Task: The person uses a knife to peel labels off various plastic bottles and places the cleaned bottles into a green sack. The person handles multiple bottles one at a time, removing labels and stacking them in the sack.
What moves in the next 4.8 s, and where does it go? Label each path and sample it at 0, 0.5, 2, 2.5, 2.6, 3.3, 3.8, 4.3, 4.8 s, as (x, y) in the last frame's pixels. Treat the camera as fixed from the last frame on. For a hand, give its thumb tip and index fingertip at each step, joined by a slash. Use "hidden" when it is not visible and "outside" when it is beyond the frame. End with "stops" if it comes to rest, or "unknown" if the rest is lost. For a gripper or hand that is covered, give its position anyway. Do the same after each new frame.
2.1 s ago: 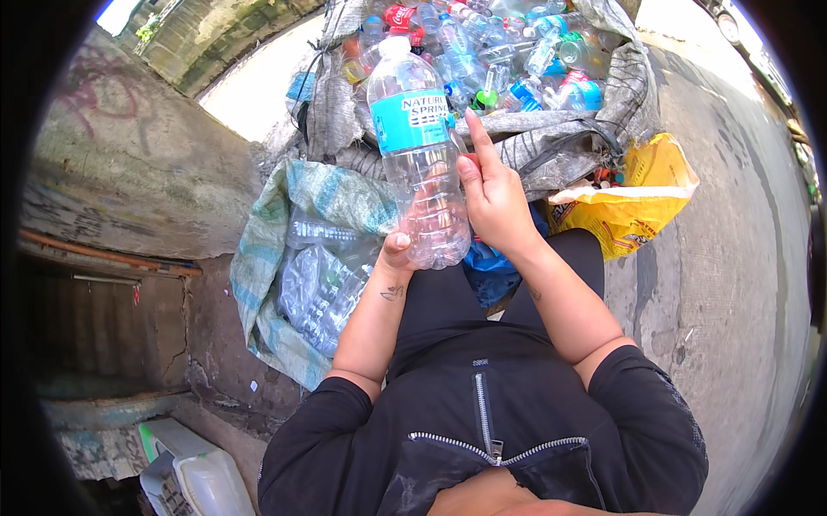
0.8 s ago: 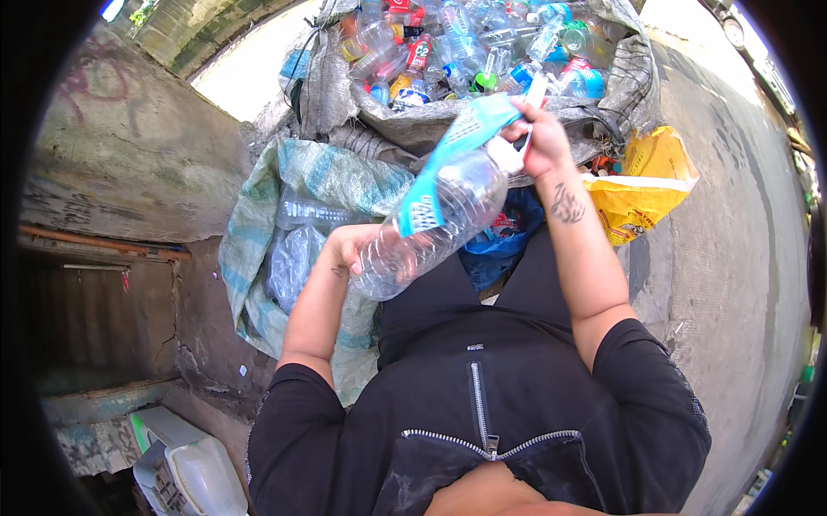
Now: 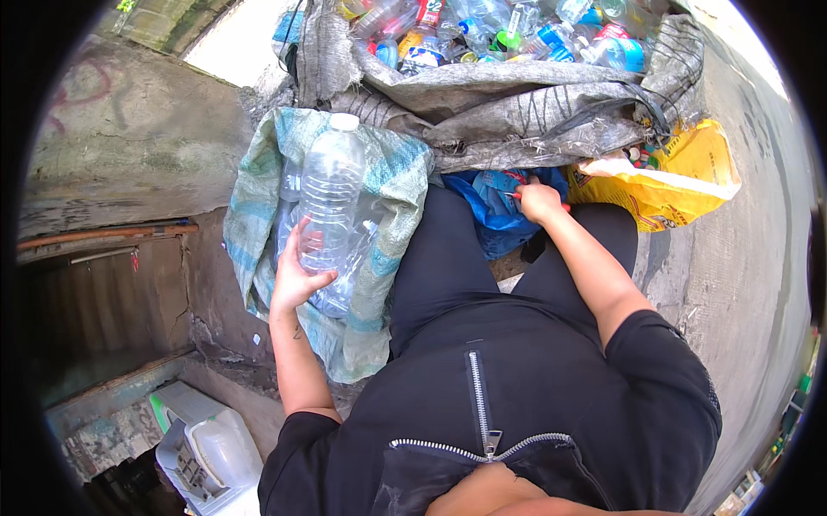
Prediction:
large clear ribbed water bottle: (331, 193) (412, 206) (385, 216) (389, 213) (389, 214) (381, 236) (362, 249) (365, 215) (336, 228)
red utility knife: (532, 199) (501, 150) (477, 139) (494, 139) (497, 134) (397, 186) (366, 167) (395, 152) (350, 190)
white bottle cap: (344, 123) (482, 160) (454, 153) (475, 167) (475, 165) (394, 202) hidden hidden hidden
left hand: (335, 275)/(311, 217) (363, 264)/(357, 210) (342, 283)/(350, 219) (337, 268)/(330, 210) (340, 270)/(333, 213) (390, 272)/(358, 220) (340, 261)/(373, 210) (361, 250)/(339, 213) (352, 243)/(316, 210)
right hand: (519, 198)/(517, 195) (470, 153)/(486, 172) (448, 158)/(444, 145) (468, 161)/(474, 168) (469, 166)/(475, 165) (392, 212)/(397, 190) (347, 170)/(357, 167) (381, 167)/(388, 163) (349, 200)/(356, 191)

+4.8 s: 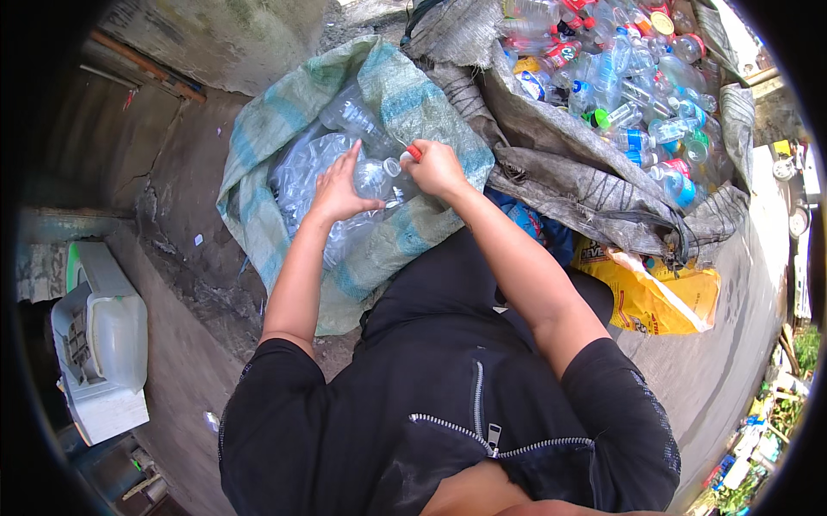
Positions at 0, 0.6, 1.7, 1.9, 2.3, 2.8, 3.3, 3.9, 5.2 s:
red utility knife: (412, 152) (417, 155) (676, 290) (688, 297) (699, 206) (623, 127) (636, 152) (596, 182) (589, 229)
bluish clear bottle with blue top: (611, 72) (611, 72) (605, 55) (612, 62) (502, 12) (343, 158) hidden hidden hidden
slim clear Sting bottle: hidden hidden hidden hidden hidden hidden (607, 97) (558, 127) (548, 117)
clear label with black logo: hidden hidden hidden hidden hidden hidden (617, 127) (554, 162) (539, 135)
black bottle cap: hidden hidden hidden hidden hidden hidden (587, 23) (578, 39) (548, 16)
left hand: (379, 200)/(362, 150) (401, 185)/(398, 171) (614, 94)/(576, 61) (617, 103)/(592, 75) (481, 51)/(467, 29) (341, 203)/(319, 179) (522, 110)/(514, 82) (534, 126)/(550, 108) (508, 102)/(564, 114)
right hand: (406, 161)/(416, 156) (414, 162)/(423, 161) (679, 295)/(683, 279) (687, 298)/(694, 281) (691, 204)/(694, 190) (631, 145)/(628, 124) (625, 138)/(617, 134) (594, 186)/(581, 191) (584, 235)/(605, 190)

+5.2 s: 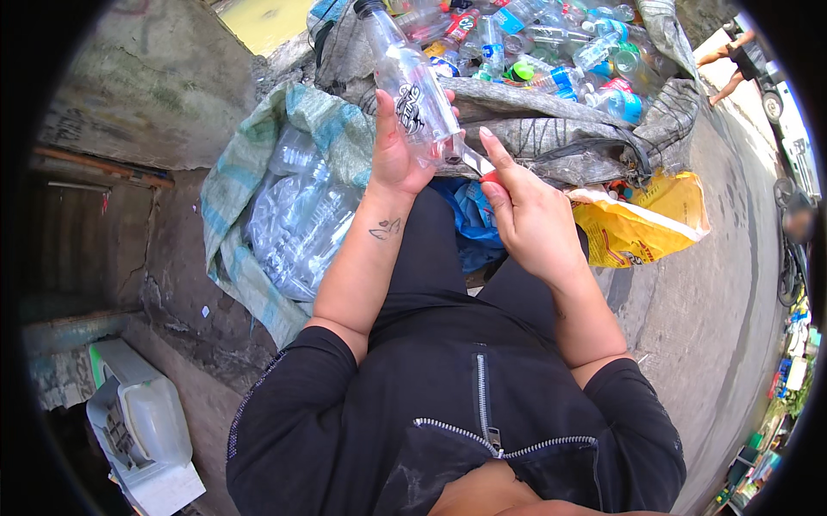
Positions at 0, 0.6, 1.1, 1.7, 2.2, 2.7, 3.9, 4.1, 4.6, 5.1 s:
red utility knife: (487, 173) (488, 174) (488, 144) (508, 129) (495, 126) (506, 150) (495, 213) (486, 159) (427, 127) (444, 164)
slim clear Sting bottle: (412, 90) (412, 88) (443, 97) (448, 106) (450, 115) (457, 130) (284, 183) (336, 171) (369, 182) (381, 226)
clear label with black logo: (412, 110) (412, 106) (436, 127) (443, 123) (456, 148) (487, 154) (491, 199) hidden hidden hidden
black bottle cap: (368, 6) (368, 2) (420, 0) (432, 23) (439, 39) (458, 52) (283, 126) (364, 121) (414, 145) (425, 186)
left hand: (366, 97)/(432, 80) (362, 93)/(431, 74) (398, 105)/(449, 82) (452, 131)/(467, 107) (471, 162)/(453, 115) (441, 163)/(458, 121) (290, 227)/(282, 192) (332, 217)/(312, 174) (354, 225)/(347, 177) (359, 275)/(376, 227)
right hand: (485, 181)/(487, 129) (486, 186)/(489, 130) (480, 149)/(480, 111) (477, 131)/(481, 139) (478, 144)/(479, 147) (483, 158)/(483, 151) (500, 224)/(503, 222) (464, 170)/(474, 184) (397, 130)/(435, 146) (423, 191)/(430, 182)

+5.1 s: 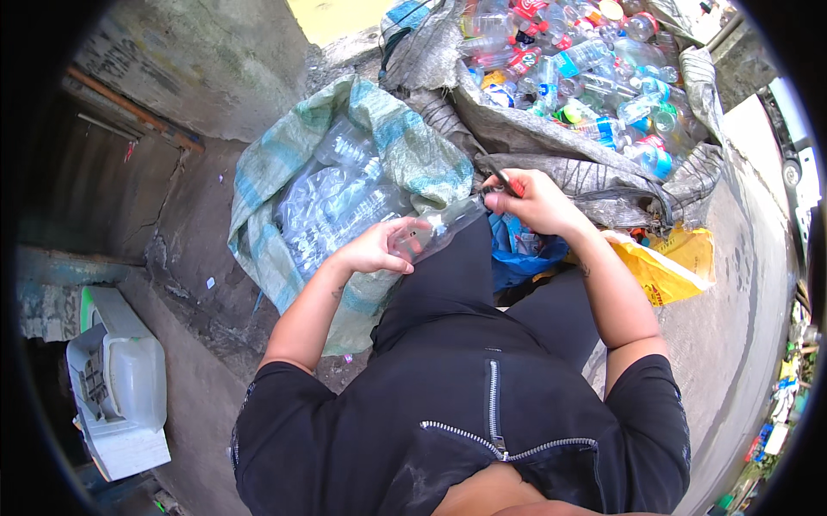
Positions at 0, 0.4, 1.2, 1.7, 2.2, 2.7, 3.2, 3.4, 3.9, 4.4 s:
red utility knife: (509, 184) (517, 192) (547, 218) (688, 231) (698, 243) (683, 289) (685, 288) (678, 288) (669, 283) (583, 257)
slim clear Sting bottle: (437, 228) (438, 234) (456, 237) (316, 145) hidden hidden hidden hidden hidden hidden
black bottle cap: (488, 200) (493, 201) (519, 214) hidden hidden hidden hidden hidden hidden hidden
left hand: (404, 272)/(426, 230) (396, 273)/(428, 239) (398, 268)/(446, 254) (326, 181)/(303, 162) unknown
right hand: (487, 204)/(491, 198) (491, 209)/(495, 199) (533, 225)/(519, 205) (674, 230)/(687, 225) (683, 238)/(699, 229) (665, 283)/(679, 270) (667, 282)/(680, 267) (660, 282)/(672, 267) (651, 279)/(664, 264) (574, 257)/(583, 251)

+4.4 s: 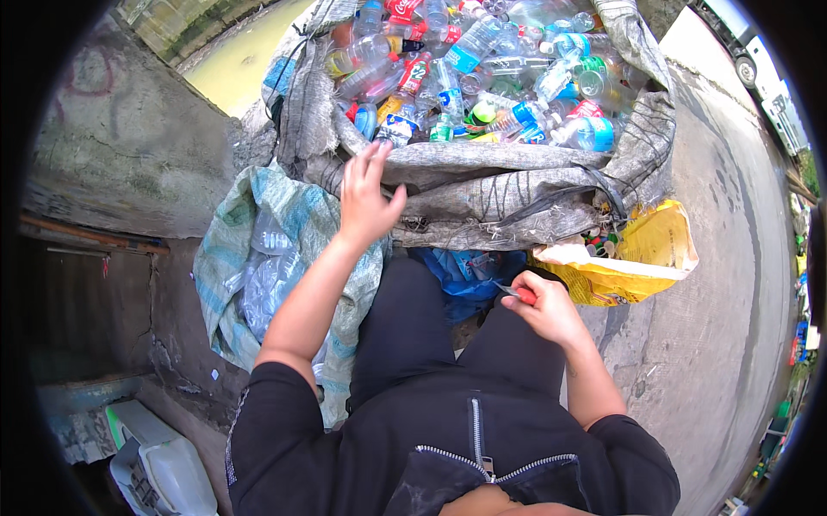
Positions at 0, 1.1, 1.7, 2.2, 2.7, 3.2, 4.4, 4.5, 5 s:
red utility knife: (522, 295) (487, 190) (473, 283) (462, 253) (456, 265) (457, 267) (446, 256) (445, 262) (455, 256)
small clear bottle with green neck ring: (443, 126) (432, 182) (404, 219) (414, 235) (408, 229) (410, 229) (396, 229) (392, 229) (416, 249)
green Absolute label: (442, 132) (426, 149) (390, 173) (403, 188) (398, 180) (400, 183) (384, 183) (382, 184) (409, 207)
left hand: (401, 189)/(393, 145) (398, 148)/(438, 137) (362, 191)/(407, 171) (373, 210)/(425, 186) (361, 203)/(420, 188) (373, 208)/(419, 184) (360, 208)/(398, 183) (357, 210)/(390, 180) (391, 235)/(410, 188)
right hand: (510, 301)/(521, 288) (479, 198)/(481, 166) (460, 284)/(450, 238) (458, 267)/(455, 215) (454, 278)/(455, 223) (456, 277)/(459, 219) (440, 269)/(443, 224) (445, 278)/(448, 231) (455, 268)/(464, 220)

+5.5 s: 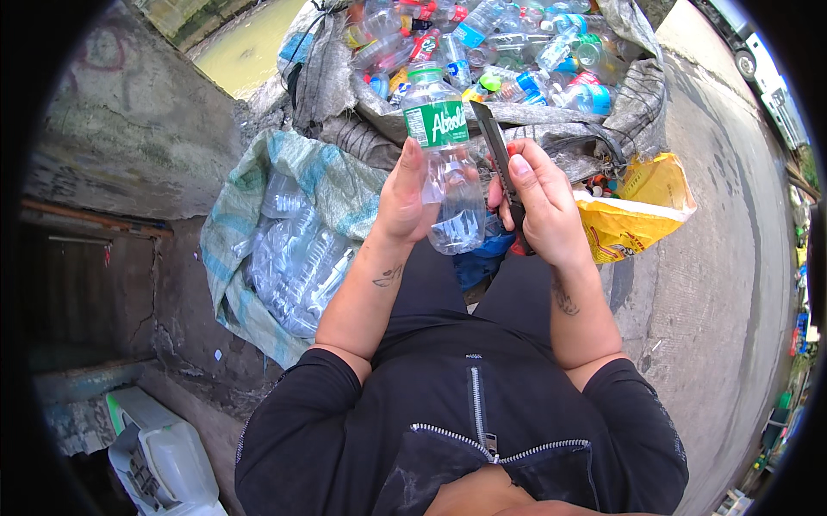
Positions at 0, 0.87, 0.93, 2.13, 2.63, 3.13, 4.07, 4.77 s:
red utility knife: (504, 172) (489, 165) (500, 155) (514, 158) (492, 203) (464, 202) (459, 170) (466, 169)
small clear bottle with green neck ring: (445, 160) (460, 188) (461, 190) (452, 171) (334, 208) (376, 206) (405, 186) (411, 184)
green Absolute label: (437, 125) (462, 154) (465, 156) (468, 160) (337, 195) (380, 188) (417, 178) (421, 177)
left hand: (405, 140)/(451, 133) (448, 162)/(463, 151) (447, 163)/(467, 155) (430, 211)/(421, 151) (333, 220)/(349, 208) (384, 223)/(360, 177) (422, 208)/(389, 153) (426, 209)/(394, 155)
right hand: (508, 158)/(491, 160) (484, 173)/(497, 161) (487, 167)/(499, 158) (509, 129)/(504, 132) (481, 204)/(487, 207) (447, 212)/(446, 200) (418, 180)/(434, 160) (423, 179)/(435, 161)

